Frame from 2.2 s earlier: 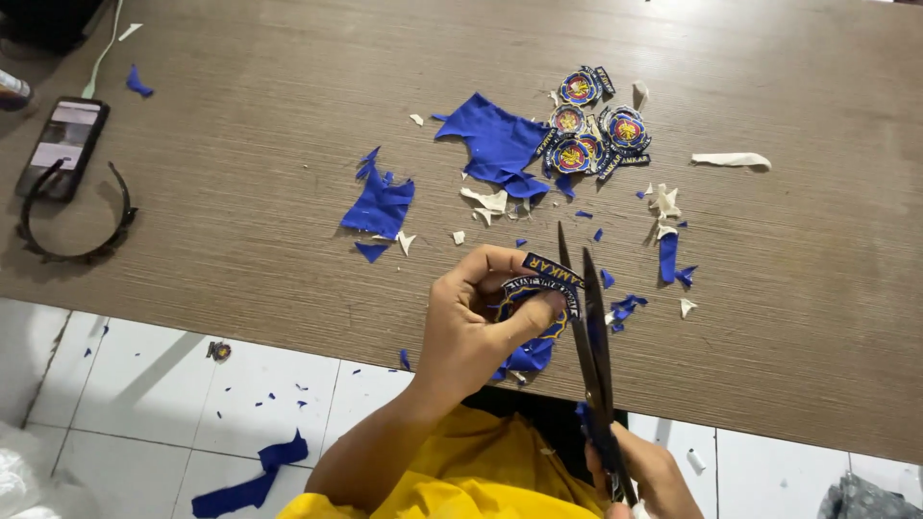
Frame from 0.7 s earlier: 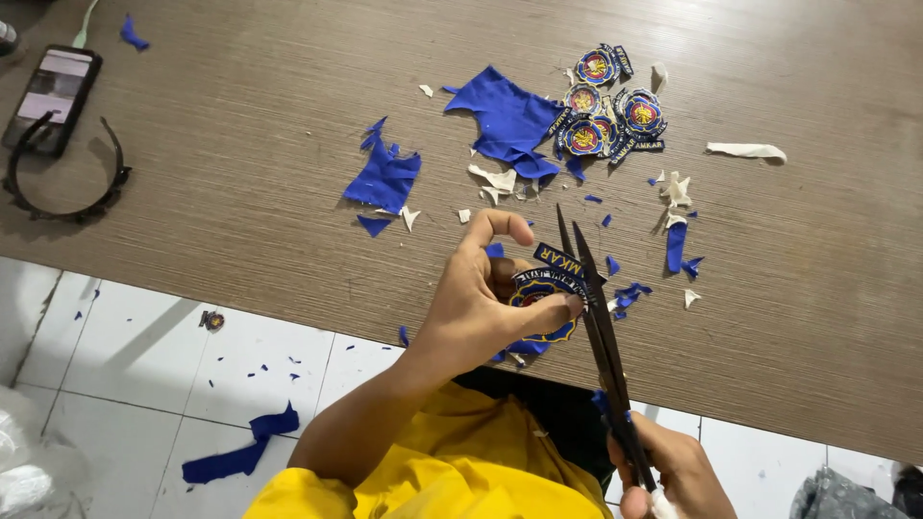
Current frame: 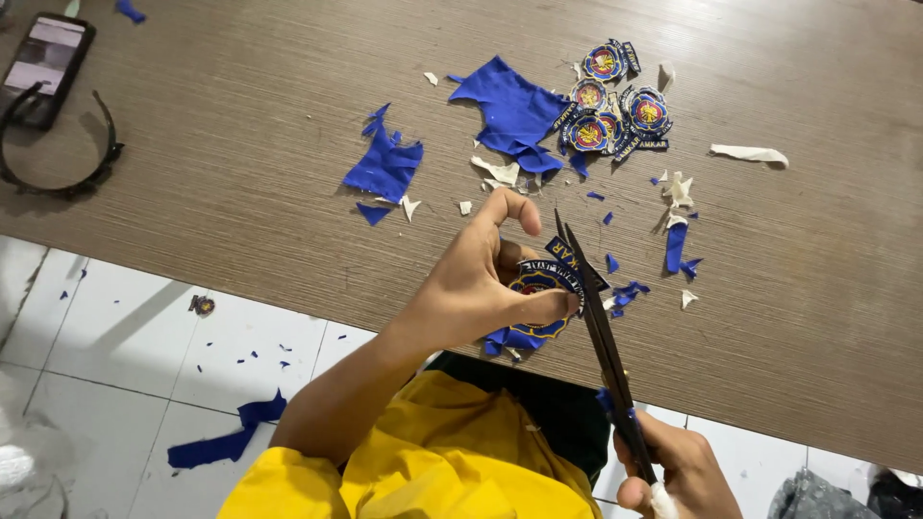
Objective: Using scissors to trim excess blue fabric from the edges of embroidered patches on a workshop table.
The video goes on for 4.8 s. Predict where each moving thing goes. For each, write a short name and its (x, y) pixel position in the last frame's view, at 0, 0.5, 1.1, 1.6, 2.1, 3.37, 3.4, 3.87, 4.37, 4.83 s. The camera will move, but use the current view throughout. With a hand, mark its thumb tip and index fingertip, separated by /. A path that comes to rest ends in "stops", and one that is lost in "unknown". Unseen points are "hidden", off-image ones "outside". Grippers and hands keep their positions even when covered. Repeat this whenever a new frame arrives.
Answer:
large black tailor scissors: (614, 375) (609, 376) (615, 370) (617, 367) (775, 237) (720, 291) (713, 284) (585, 357) (555, 388) (550, 393)
round embroidered DAMKAR patch: (548, 294) (547, 294) (533, 283) (531, 281) (563, 321) (600, 288) (602, 288) (581, 243) (580, 201) (576, 200)
left hand: (572, 300)/(534, 238) (566, 295)/(552, 246) (551, 271)/(553, 215) (554, 266)/(552, 244) (585, 321)/(621, 302) (576, 288)/(580, 288) (573, 284)/(576, 285) (541, 243)/(547, 249) (522, 224)/(530, 228) (520, 247)/(515, 226)
right hand: (615, 477)/(618, 460) (623, 476)/(623, 473) (646, 476)/(593, 422) (650, 486)/(595, 458) (630, 339)/(668, 340) (600, 312)/(626, 327) (596, 311)/(624, 323) (580, 390)/(570, 416) (543, 453)/(536, 451) (537, 460)/(540, 452)

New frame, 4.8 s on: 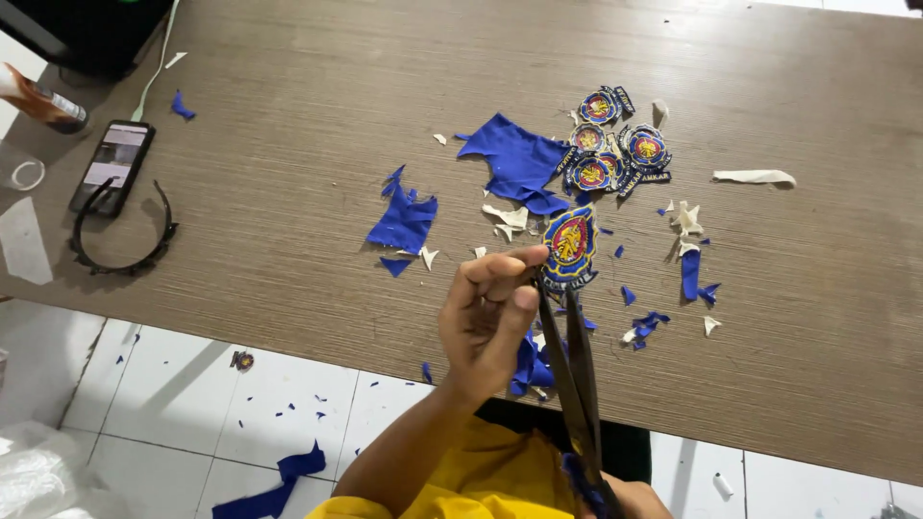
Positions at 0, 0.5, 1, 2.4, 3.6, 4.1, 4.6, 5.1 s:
large black tailor scissors: (581, 430) (758, 351) (776, 310) (657, 401) (681, 286) (688, 203) (701, 195) (696, 203)
round embroidered DAMKAR patch: (570, 247) (630, 291) (621, 350) (539, 321) (566, 261) (543, 169) (611, 128) (618, 135)
large blue fabric scrap: (516, 159) (516, 159) (516, 159) (516, 159) (516, 159) (516, 159) (516, 159) (452, 149)
left hand: (524, 293)/(518, 274) (602, 334)/(611, 303) (641, 374)/(638, 295) (601, 335)/(585, 281) (581, 269)/(588, 247) (566, 128)/(547, 168) (639, 137)/(642, 112) (470, 169)/(471, 146)
right hand: (574, 502)/(577, 494) (684, 403)/(686, 424) (651, 372)/(681, 361) (634, 503)/(659, 439) (652, 348)/(639, 349) (692, 242)/(658, 260) (706, 235)/(661, 253) (700, 245)/(659, 259)

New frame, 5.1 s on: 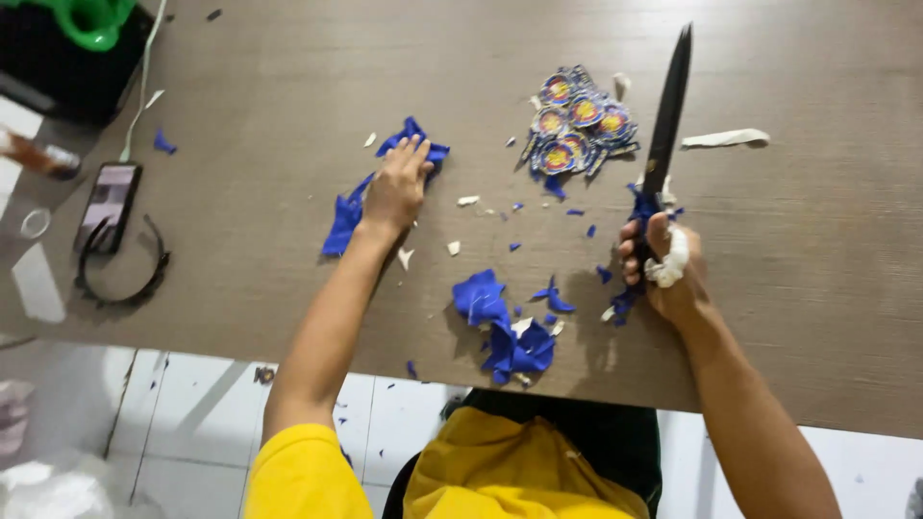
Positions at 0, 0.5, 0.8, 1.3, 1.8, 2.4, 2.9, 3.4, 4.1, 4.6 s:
large black tailor scissors: (655, 170) (709, 230) (677, 236) (703, 195) (697, 175) (709, 171) (740, 169) (716, 164) (836, 129) (826, 131)
large blue fabric scrap: (412, 147) (463, 199) (381, 231) (376, 233) (357, 233) (360, 234) (379, 186) stops
jagged blue fabric scrap: (345, 221) (345, 221) (345, 221) (345, 221) (315, 248) (311, 247) (329, 203) stops
small blue fabric scrap: (480, 297) (467, 220) (420, 259) (425, 259) (414, 249) (415, 255) hidden hidden hidden hidden
crumpled blue fabric scrap: (519, 350) (519, 350) (519, 350) (519, 350) (519, 350) (519, 350) (519, 350) (519, 350) (395, 182) (426, 192)
jagged white backing scrap: hidden (413, 245) hidden hidden hidden hidden (384, 259) stops
left hand: (434, 165)/(433, 141) (463, 271)/(490, 258) (440, 279)/(426, 220) (442, 283)/(423, 222) (420, 257)/(404, 221) (436, 266)/(396, 208) (519, 334)/(526, 260) (530, 243)/(497, 183) (482, 197)/(488, 135) (594, 160)/(580, 157)
right hand: (662, 211)/(628, 230) (752, 241)/(694, 239) (710, 228)/(673, 231) (728, 238)/(667, 243) (721, 223)/(660, 236) (729, 226)/(668, 238) (753, 224)/(689, 230) (722, 219)/(669, 231) (806, 172)/(759, 186) (796, 167)/(753, 190)

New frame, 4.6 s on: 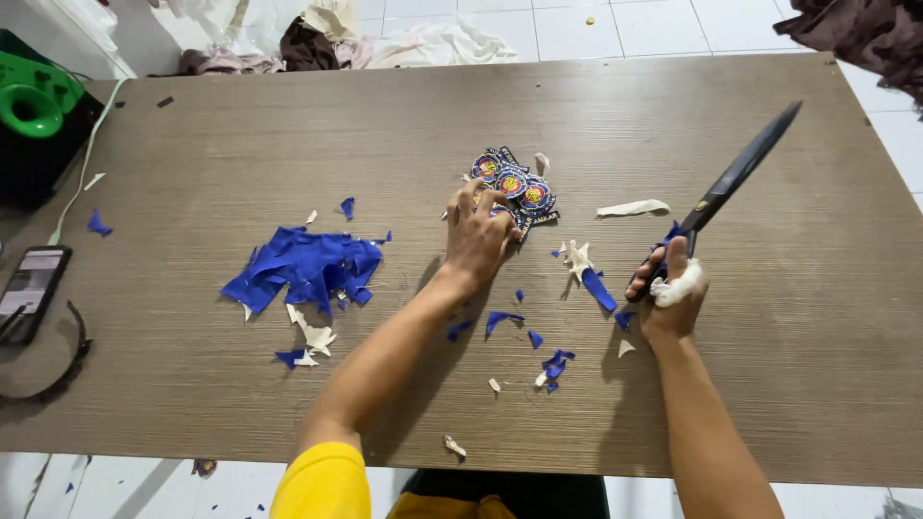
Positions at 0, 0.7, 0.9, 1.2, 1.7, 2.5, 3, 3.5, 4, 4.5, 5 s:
large black tailor scissors: (704, 208) (700, 203) (768, 210) (766, 214) (752, 217) (756, 226) (757, 222) (742, 208) (721, 199) (563, 246) (598, 280)
round embroidered DAMKAR patch: (487, 167) (487, 167) (487, 167) (487, 167) (487, 167) (487, 167) (487, 167) (438, 165) (442, 165) (524, 294) (532, 327)
long white backing strip: (633, 208) (633, 208) (633, 208) (670, 251) (407, 272) (371, 222) (353, 228) stops
narrow blue fabric strip: (598, 290) (598, 290) (598, 290) (600, 305) (374, 351) (373, 343) stops
left hand: (519, 233)/(506, 230) (596, 194)/(602, 193) (635, 190)/(649, 177) (657, 285)/(669, 243) (402, 315)/(409, 271) (384, 251)/(370, 206) (431, 200)/(442, 160) (436, 190)/(438, 160) (429, 171)/(424, 162) (482, 281)/(493, 284) (490, 331)/(495, 312)
right hand: (686, 238)/(655, 258) (684, 236)/(653, 258) (726, 244)/(689, 259) (738, 240)/(698, 255) (734, 235)/(698, 255) (733, 242)/(699, 260) (738, 236)/(702, 256) (722, 225)/(691, 249) (697, 227)/(674, 251) (514, 304)/(529, 306) (520, 326)/(534, 338)

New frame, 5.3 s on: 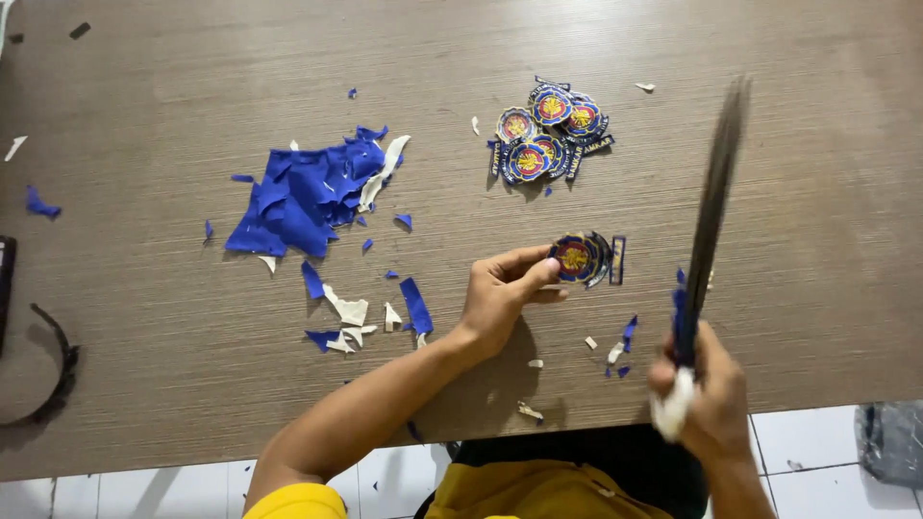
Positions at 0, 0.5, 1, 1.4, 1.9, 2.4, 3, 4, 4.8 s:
large black tailor scissors: (699, 281) (662, 337) (672, 337) (721, 276) (684, 270) (755, 333) (730, 328) (754, 354) (737, 337)
round embroidered DAMKAR patch: (580, 259) (571, 248) (567, 253) (583, 265) (563, 271) (549, 259) (551, 272) (554, 253) (552, 250)
left hand: (555, 268)/(561, 252) (546, 261)/(557, 247) (545, 261)/(555, 247) (556, 273)/(560, 265) (563, 279)/(571, 283) (544, 263)/(559, 267) (547, 272)/(561, 274) (549, 261)/(563, 251) (546, 255)/(559, 254)
right hand: (660, 357)/(668, 336) (645, 401)/(708, 397) (665, 395)/(726, 424) (670, 329)/(675, 334) (643, 341)/(662, 343) (742, 384)/(853, 419) (753, 382)/(805, 408) (820, 452)/(845, 456) (790, 411)/(815, 415)

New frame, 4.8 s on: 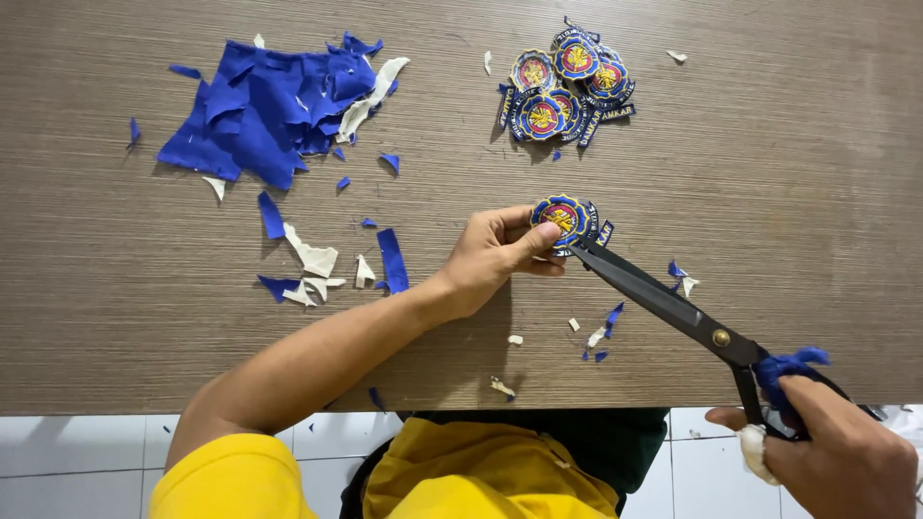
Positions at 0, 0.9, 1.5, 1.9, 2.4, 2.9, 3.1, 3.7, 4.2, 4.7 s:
large black tailor scissors: (721, 339) (739, 329) (721, 319) (718, 327) (709, 314) (751, 329) stops
right hand: (758, 415)/(783, 423) (750, 397)/(786, 432) (728, 380)/(791, 421) (724, 386)/(792, 417) (740, 387)/(777, 415) (746, 402)/(801, 423) (745, 404)/(814, 432) (751, 401)/(815, 421) (746, 394)/(795, 413) (751, 390)/(819, 413)

